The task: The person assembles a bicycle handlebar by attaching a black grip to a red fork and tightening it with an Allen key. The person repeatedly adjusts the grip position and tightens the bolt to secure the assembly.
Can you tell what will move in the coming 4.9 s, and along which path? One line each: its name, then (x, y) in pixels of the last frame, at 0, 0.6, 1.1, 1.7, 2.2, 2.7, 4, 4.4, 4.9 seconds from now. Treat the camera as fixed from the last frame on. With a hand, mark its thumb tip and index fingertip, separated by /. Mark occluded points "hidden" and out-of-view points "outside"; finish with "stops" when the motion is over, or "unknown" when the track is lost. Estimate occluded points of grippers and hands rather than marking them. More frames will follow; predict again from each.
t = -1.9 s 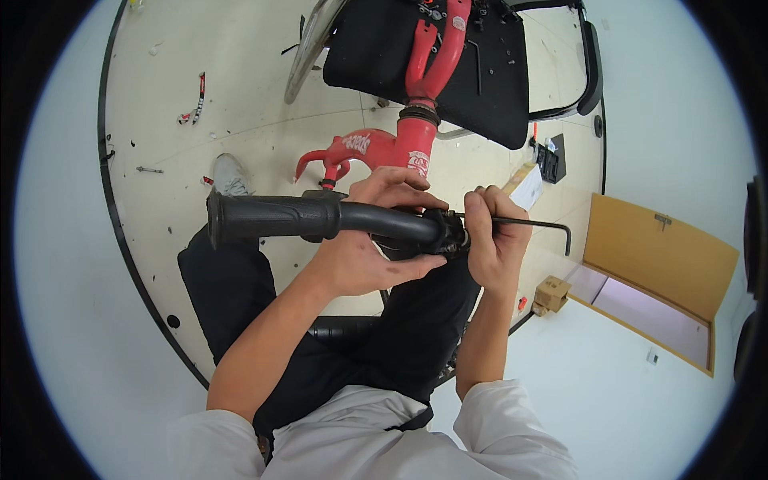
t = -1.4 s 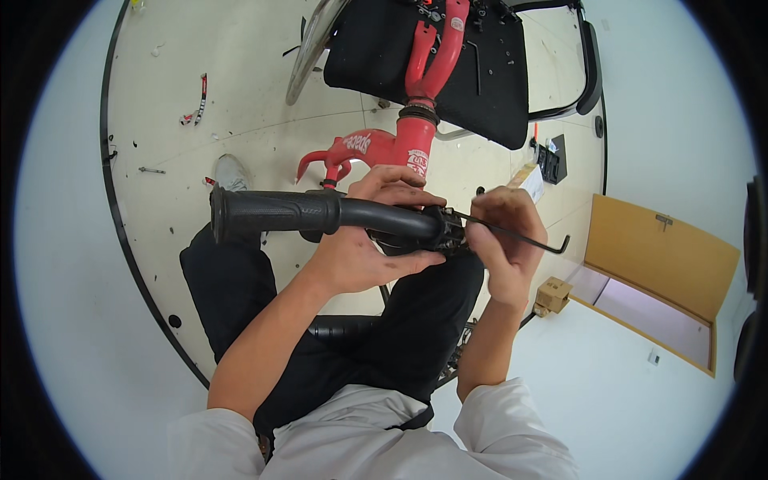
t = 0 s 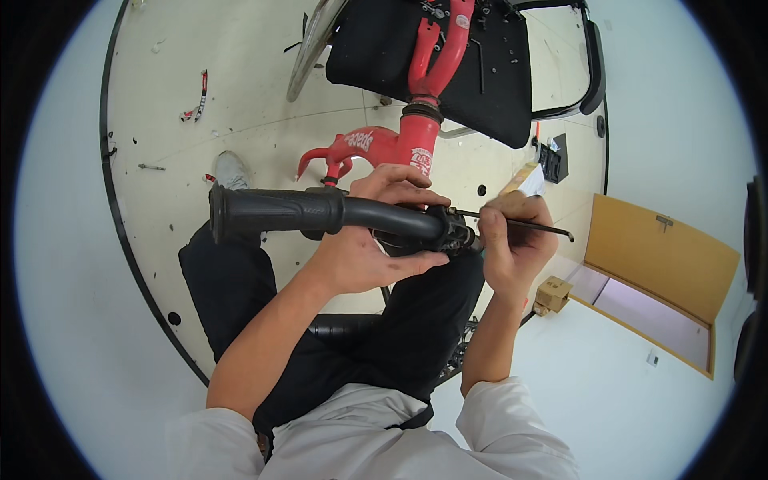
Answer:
red bike frame with fork and black handlebar: (416, 156) (416, 156) (416, 155) (415, 157) (416, 156) (416, 155) (419, 159) (425, 161) (429, 165)
long black Allen key: (518, 223) (515, 223) (521, 222) (530, 244) (527, 249) (525, 256) (472, 170) (460, 178) (473, 179)
left hand: (434, 262)/(440, 202) (434, 262)/(431, 195) (432, 260)/(433, 191) (436, 261)/(437, 195) (438, 261)/(442, 207) (434, 259)/(435, 190) (399, 200)/(404, 181) (407, 204)/(410, 186) (408, 205)/(415, 187)
right hand: (477, 213)/(489, 214) (480, 214)/(496, 209) (474, 215)/(492, 211) (487, 245)/(499, 234) (481, 252)/(494, 243) (470, 250)/(498, 246) (450, 196)/(444, 181) (437, 190)/(442, 190) (457, 201)/(455, 186)

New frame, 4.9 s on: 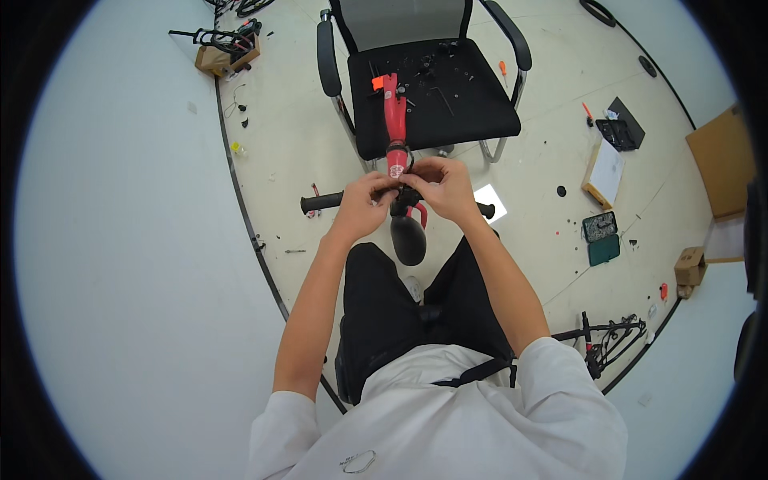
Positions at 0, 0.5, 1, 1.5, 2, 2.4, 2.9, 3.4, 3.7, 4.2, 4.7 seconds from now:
red bike frame with fork and black handlebar: (397, 172) (398, 171) (396, 167) (396, 171) (396, 171) (399, 173) (396, 175) (398, 177) (394, 183) (397, 208) (397, 205)
long black Allen key: (410, 164) (411, 167) (414, 163) (412, 169) (412, 173) (412, 175) (412, 179) (416, 184) (419, 191) (441, 205) (436, 214)
left hand: (397, 195)/(399, 185) (404, 195)/(403, 185) (402, 187)/(404, 177) (404, 191)/(406, 183) (405, 194)/(411, 183) (410, 195)/(410, 181) (372, 184)/(363, 173) (369, 198)/(354, 201) (374, 209)/(357, 214) (392, 239)/(373, 248) (395, 243)/(377, 245)
right hand: (406, 178)/(406, 172) (405, 178)/(403, 173) (400, 173)/(414, 174) (408, 174)/(408, 169) (416, 175)/(416, 169) (417, 179)/(418, 174) (412, 165)/(412, 161) (421, 158)/(423, 165) (422, 192)/(415, 187) (452, 199)/(447, 193) (438, 220)/(438, 212)

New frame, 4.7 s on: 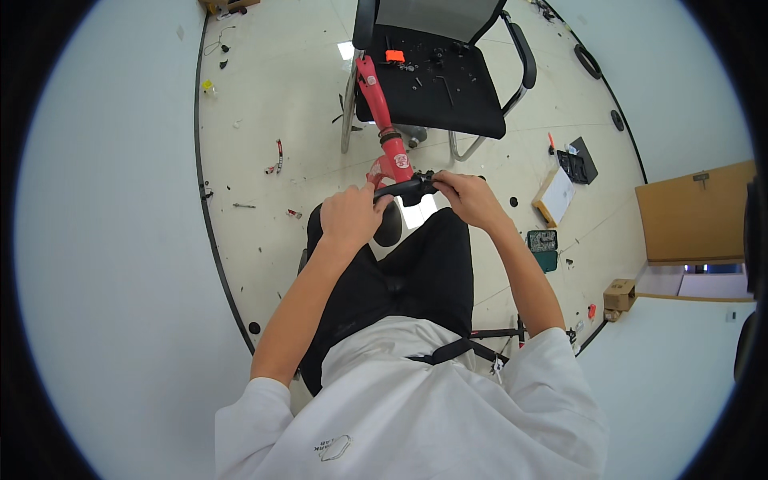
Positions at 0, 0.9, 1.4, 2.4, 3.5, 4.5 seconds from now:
long black Allen key: (436, 180) (432, 186) (423, 207) (424, 208) (411, 210) (411, 213)
right hand: (438, 185)/(437, 179) (433, 193)/(432, 184) (411, 242)/(415, 232) (413, 236)/(414, 230) (396, 245)/(398, 237) (399, 243)/(408, 240)

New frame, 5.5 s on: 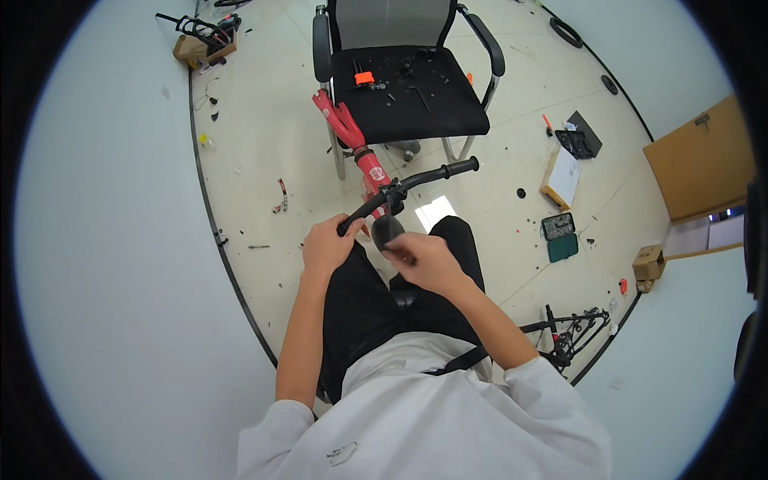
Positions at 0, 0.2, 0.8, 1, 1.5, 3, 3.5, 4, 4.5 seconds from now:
long black Allen key: (391, 224) (395, 225) (405, 226) (374, 210) hidden hidden (404, 175) (415, 224) (388, 207)
right hand: (387, 256)/(392, 250) (341, 209)/(348, 202) (416, 243)/(416, 240) (364, 233)/(350, 214) (370, 194)/(360, 186) (371, 255)/(372, 244) (402, 158)/(413, 159) (423, 242)/(426, 246) (375, 255)/(379, 238)

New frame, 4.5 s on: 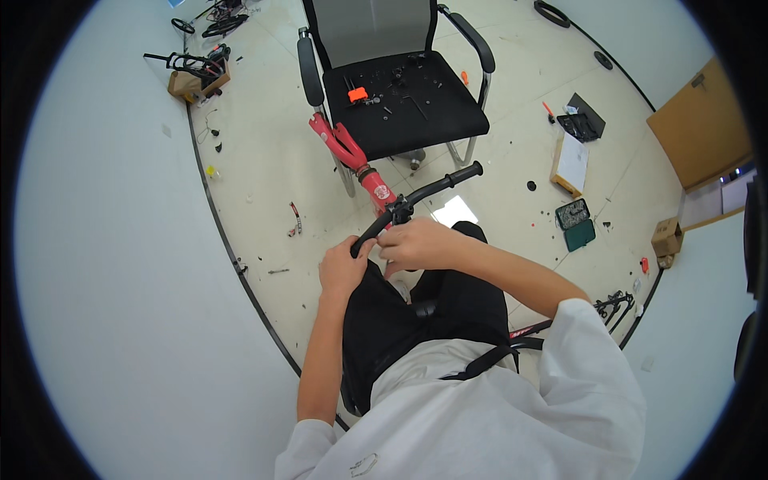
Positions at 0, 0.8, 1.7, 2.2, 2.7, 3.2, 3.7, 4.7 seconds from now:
red bike frame with fork and black handlebar: (379, 193) (373, 193) (370, 180) (371, 194) (380, 197) (380, 202) (378, 200) (380, 194)
long black Allen key: (394, 224) hidden hidden (364, 202) (374, 189) (376, 196) (381, 206) (393, 231)
right hand: (386, 272)/(389, 256) (352, 190)/(357, 187) (351, 199)/(351, 196) (350, 195)/(347, 196) (353, 171)/(350, 171) (353, 185)/(350, 181) (351, 200)/(346, 195) (412, 257)/(398, 240)

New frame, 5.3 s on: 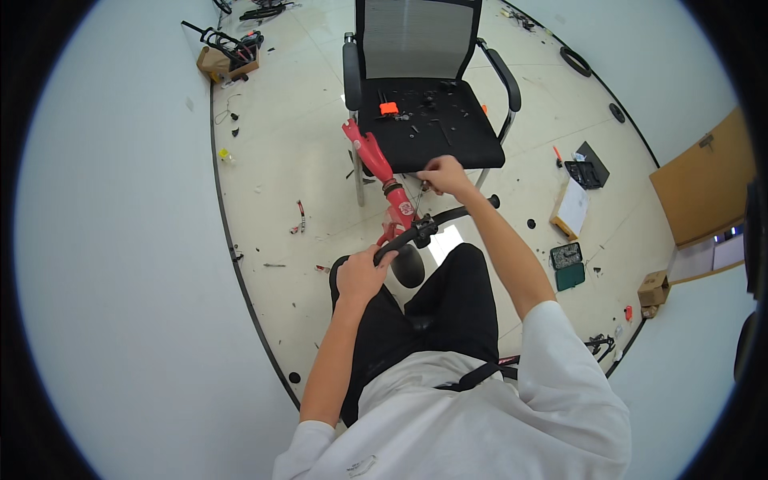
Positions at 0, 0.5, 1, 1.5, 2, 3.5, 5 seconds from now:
long black Allen key: (420, 200) (412, 241) (406, 207) (431, 235) hidden (435, 210) (406, 213)
right hand: (418, 178)/(424, 182) (412, 263)/(413, 259) (384, 182)/(388, 182) (440, 249)/(443, 252) (373, 201)/(376, 199) (449, 192)/(452, 200) (379, 195)/(383, 192)

